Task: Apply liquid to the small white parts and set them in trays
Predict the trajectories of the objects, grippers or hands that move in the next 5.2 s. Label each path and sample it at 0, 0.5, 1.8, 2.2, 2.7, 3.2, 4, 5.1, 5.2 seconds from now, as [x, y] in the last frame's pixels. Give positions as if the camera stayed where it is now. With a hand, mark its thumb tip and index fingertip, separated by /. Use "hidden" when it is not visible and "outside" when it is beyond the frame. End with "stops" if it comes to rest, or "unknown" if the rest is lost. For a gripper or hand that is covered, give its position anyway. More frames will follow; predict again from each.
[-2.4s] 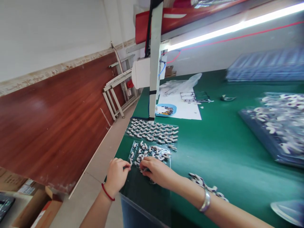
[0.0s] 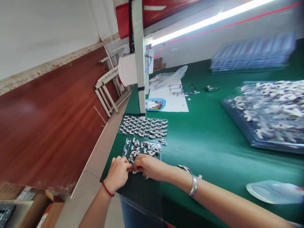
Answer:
small white curved plastic part: [134, 170] [137, 170] [145, 173] [144, 173] [144, 176] stops
left hand: [131, 168]/[136, 172] [126, 167]/[129, 168] [142, 172]/[146, 175] [142, 174]/[143, 178] [141, 176]/[146, 177] [137, 175]/[142, 176] [137, 176]/[138, 178] [139, 176]/[140, 179] [139, 176]/[140, 180]
right hand: [133, 173]/[133, 170] [134, 173]/[134, 171] [147, 177]/[147, 173] [145, 180]/[146, 176] [146, 182]/[147, 179] [151, 181]/[150, 178] [151, 180]/[150, 176] [153, 180]/[154, 179] [153, 180]/[155, 179]

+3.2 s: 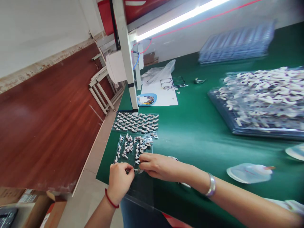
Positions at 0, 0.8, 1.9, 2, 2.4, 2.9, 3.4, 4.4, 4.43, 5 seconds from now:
small white curved plastic part: hidden hidden hidden hidden hidden [114, 171] [114, 171] [116, 161] [116, 161] [115, 170]
small white curved plastic part: hidden hidden hidden hidden [128, 168] [121, 167] stops
small white curved plastic part: [136, 170] [137, 171] [136, 170] [136, 170] [129, 170] stops
small white curved plastic part: hidden hidden [149, 172] [149, 172] [149, 173] [143, 175] stops
left hand: [131, 170]/[135, 170] [131, 170]/[132, 173] [133, 170]/[134, 173] [133, 170]/[133, 174] [124, 168]/[127, 171] [110, 183]/[112, 184] [113, 172]/[113, 172] [115, 163]/[116, 164] [115, 163]/[116, 164] [112, 172]/[113, 171]
right hand: [143, 174]/[142, 172] [143, 173]/[142, 170] [144, 173]/[146, 172] [145, 173]/[147, 172] [144, 173]/[147, 173] [137, 175]/[141, 175] [121, 166]/[124, 165] [122, 163]/[125, 162] [122, 163]/[125, 162] [118, 161]/[121, 160]

